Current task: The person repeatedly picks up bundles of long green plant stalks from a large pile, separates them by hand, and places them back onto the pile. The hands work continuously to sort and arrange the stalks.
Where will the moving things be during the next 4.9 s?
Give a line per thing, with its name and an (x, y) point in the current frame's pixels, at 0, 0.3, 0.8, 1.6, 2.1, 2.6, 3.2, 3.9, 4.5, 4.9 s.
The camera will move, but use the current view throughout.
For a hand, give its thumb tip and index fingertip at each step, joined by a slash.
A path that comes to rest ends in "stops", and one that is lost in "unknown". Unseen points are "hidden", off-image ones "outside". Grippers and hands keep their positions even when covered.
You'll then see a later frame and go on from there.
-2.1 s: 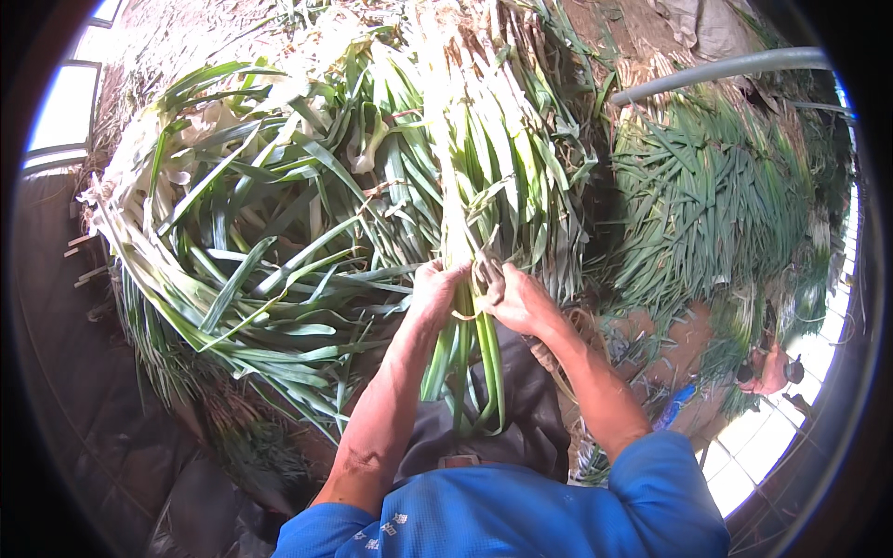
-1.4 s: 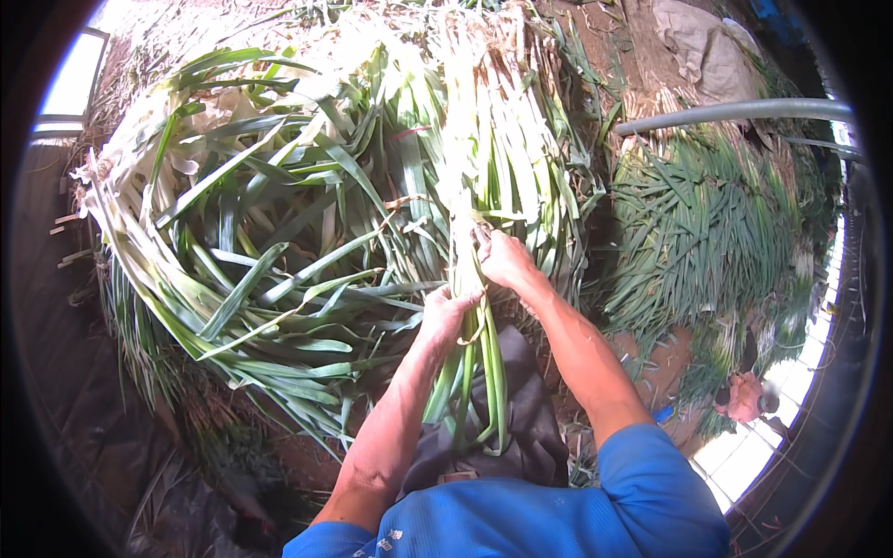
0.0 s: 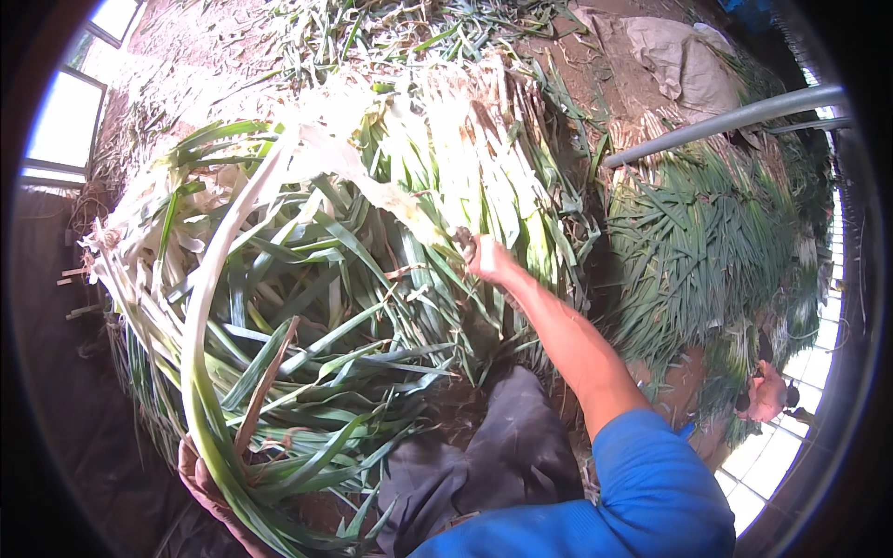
air nozzle gun with hose: (465, 241) (449, 250) (463, 88) (564, 374) (539, 402) (495, 434) (563, 372) (553, 392) (505, 364) (503, 381)
long green onion: (195, 328) (200, 362) (274, 478) hidden hidden hidden hidden hidden hidden hidden
long green onion: hidden hidden hidden hidden hidden hidden hidden (454, 203) (457, 310) (456, 315)
left hand: (212, 449)/(205, 438) (202, 492)/(199, 454) outside (201, 453)/(194, 446) (552, 395)/(542, 383) (457, 387)/(482, 385) (466, 272)/(460, 274) (467, 208)/(460, 220) (465, 333)/(466, 336) (464, 331)/(466, 337)
right hand: (463, 250)/(464, 244) (445, 272)/(451, 258) (415, 87)/(422, 84) (558, 390)/(558, 374) (545, 416)/(541, 393) (481, 458)/(484, 427) (558, 379)/(556, 374) (554, 409)/(558, 401) (506, 377)/(519, 370) (504, 393)/(513, 386)

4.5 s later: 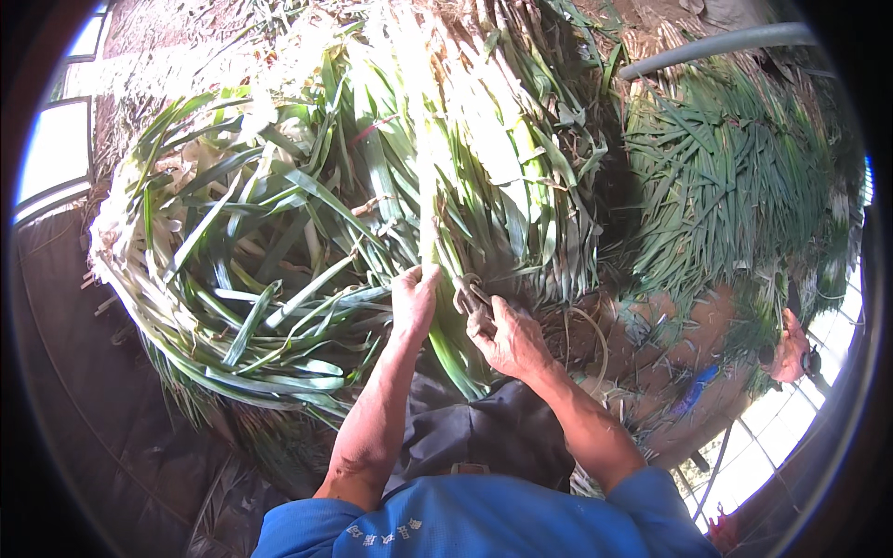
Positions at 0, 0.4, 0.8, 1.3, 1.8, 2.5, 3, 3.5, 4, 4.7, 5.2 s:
air nozzle gun with hose: (474, 307) (473, 326) (450, 243) (442, 170) (504, 140) (455, 175) (544, 262) (552, 295) (487, 304) (468, 226) (498, 144)
long green onion: (428, 244) (427, 251) (429, 253) (400, 252) (150, 329) hidden hidden hidden hidden hidden hidden
long green onion: hidden hidden hidden hidden hidden hidden hidden (449, 125) (440, 234) (439, 234) (276, 254)
left hand: (437, 270)/(441, 272) (434, 268)/(441, 273) (436, 274)/(441, 279) (402, 287)/(411, 289) (172, 356)/(170, 348) (436, 187)/(445, 185) (514, 122)/(486, 125) (464, 124)/(463, 133) (443, 244)/(450, 251) (435, 253)/(445, 263) (274, 299)/(287, 292)
right hand: (474, 323)/(492, 315) (473, 341)/(487, 332) (446, 257)/(465, 253) (425, 182)/(443, 180) (495, 160)/(515, 152) (456, 187)/(466, 182) (528, 276)/(541, 265) (542, 310)/(556, 294) (494, 316)/(507, 306) (472, 238)/(481, 242) (497, 156)/(510, 156)

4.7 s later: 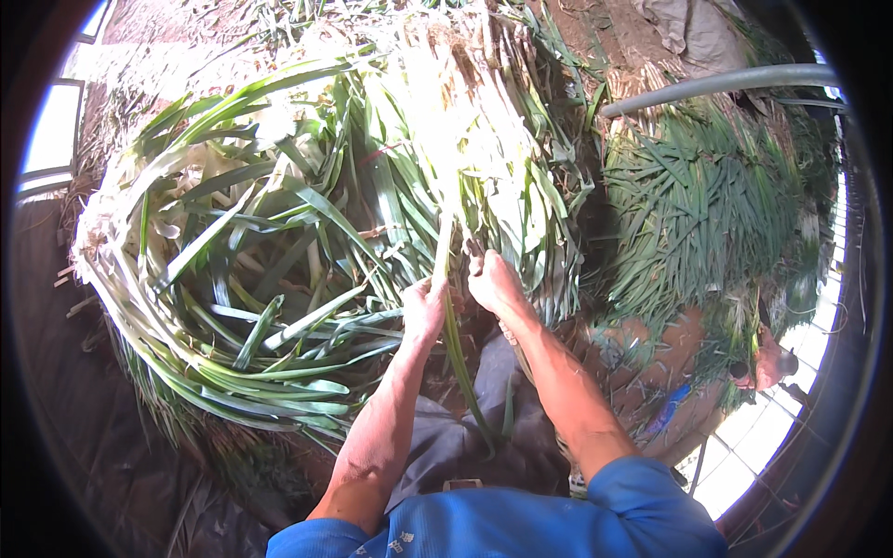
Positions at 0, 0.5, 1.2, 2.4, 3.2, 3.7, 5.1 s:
air nozzle gun with hose: (473, 251) (502, 176) (518, 160) (501, 160) (494, 214) (487, 254) (384, 187)
long green onion: (442, 258) (292, 267) (195, 291) (160, 343) hidden hidden hidden
long green onion: hidden hidden hidden (439, 191) (423, 220) (383, 271) (386, 287)
left hand: (442, 275)/(450, 285) (295, 313)/(307, 306) (203, 339)/(212, 328) (145, 368)/(137, 365) (452, 239)/(443, 226) (409, 306)/(398, 280) (393, 335)/(402, 329)
right hand: (477, 262)/(484, 266) (500, 187)/(511, 188) (518, 168)/(530, 165) (481, 165)/(487, 160) (484, 236)/(477, 211) (485, 272)/(499, 261) (377, 208)/(396, 201)

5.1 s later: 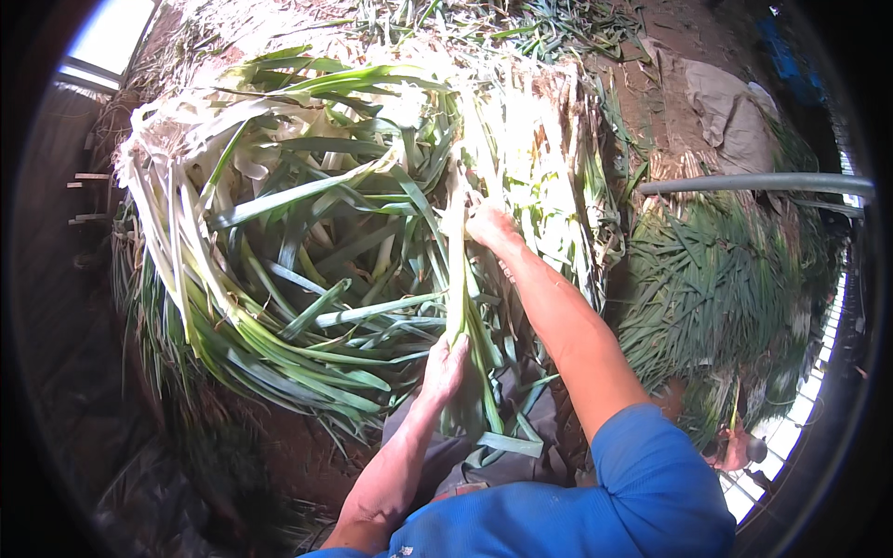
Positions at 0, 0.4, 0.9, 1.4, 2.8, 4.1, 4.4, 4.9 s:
air nozzle gun with hose: (473, 204) (495, 305) (504, 345) (591, 339) (537, 362) (581, 346) (529, 355) (511, 330)
long green onion: (456, 293) (445, 302) (458, 299) (411, 240) hidden hidden hidden hidden
long green onion: hidden hidden hidden hidden hidden (489, 260) (484, 295) (479, 297)
left hand: (462, 336)/(467, 334) (446, 325)/(459, 324) (456, 318)/(467, 320) (448, 310)/(439, 292) (559, 312)/(560, 323) (500, 293)/(493, 283) (501, 343)/(480, 314) (483, 355)/(474, 327)
right hand: (464, 220)/(478, 219) (506, 308)/(512, 307) (510, 357)/(519, 350) (589, 351)/(594, 345) (542, 369)/(544, 351) (581, 368)/(586, 361) (531, 369)/(544, 362) (508, 344)/(521, 340)

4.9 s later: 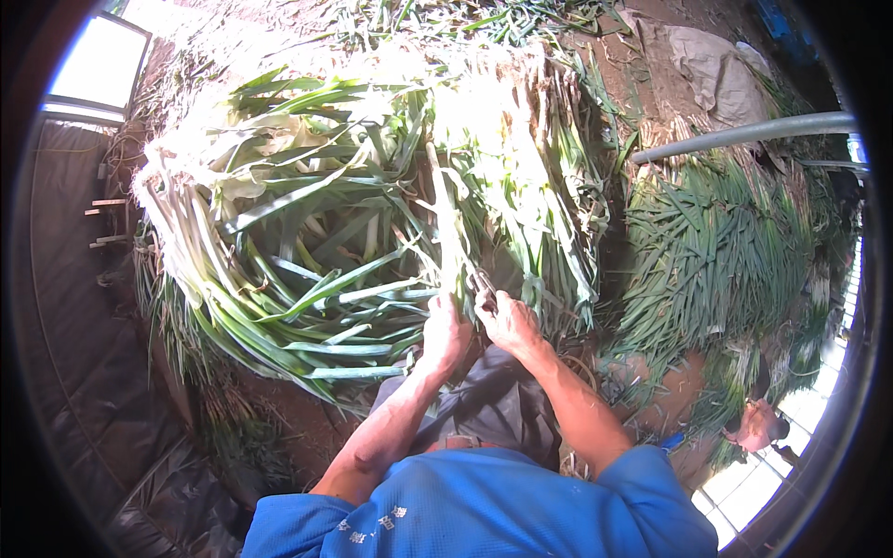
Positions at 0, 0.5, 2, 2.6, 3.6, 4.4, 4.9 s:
air nozzle gun with hose: (484, 293) (453, 224) (550, 213) (508, 300) (475, 225) (539, 200) (525, 223)
long green onion: (452, 265) (438, 276) hidden hidden hidden hidden hidden
long green onion: hidden hidden (540, 229) (462, 266) (452, 271) (214, 284) hidden
left hand: (461, 319)/(449, 292) (446, 328)/(436, 300) (546, 285)/(524, 264) (463, 282)/(479, 293) (452, 301)/(465, 315) (216, 303)/(208, 299) (482, 256)/(478, 249)
right hand: (482, 306)/(496, 303) (444, 235)/(463, 239) (550, 224)/(556, 223) (512, 314)/(518, 311) (475, 229)/(481, 240) (532, 207)/(547, 207) (518, 230)/(521, 226)

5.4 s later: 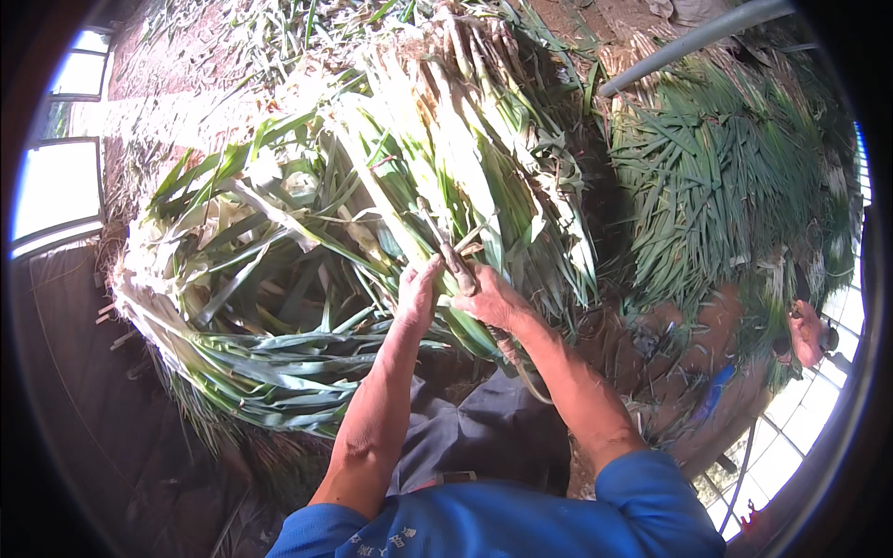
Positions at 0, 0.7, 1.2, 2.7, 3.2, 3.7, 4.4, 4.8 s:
air nozzle gun with hose: (459, 272) (479, 334) (421, 268) (465, 205) (463, 321) (441, 306) (422, 219) (483, 158)
long green onion: (412, 248) (429, 290) (413, 290) hidden hidden hidden hidden hidden
long green onion: hidden hidden hidden (446, 212) (407, 270) (411, 283) (382, 286) (162, 359)
left hand: (436, 259)/(441, 257) (457, 313)/(453, 298) (444, 320)/(447, 305) (410, 239)/(413, 240) (430, 278)/(425, 276) (434, 298)/(430, 292) (386, 314)/(389, 306) (183, 371)/(186, 365)
right hand: (454, 292)/(460, 276) (486, 338)/(500, 336) (422, 282)/(438, 273) (456, 226)/(461, 215) (474, 328)/(482, 318) (447, 313)/(459, 305) (423, 221)/(434, 218) (476, 156)/(479, 167)

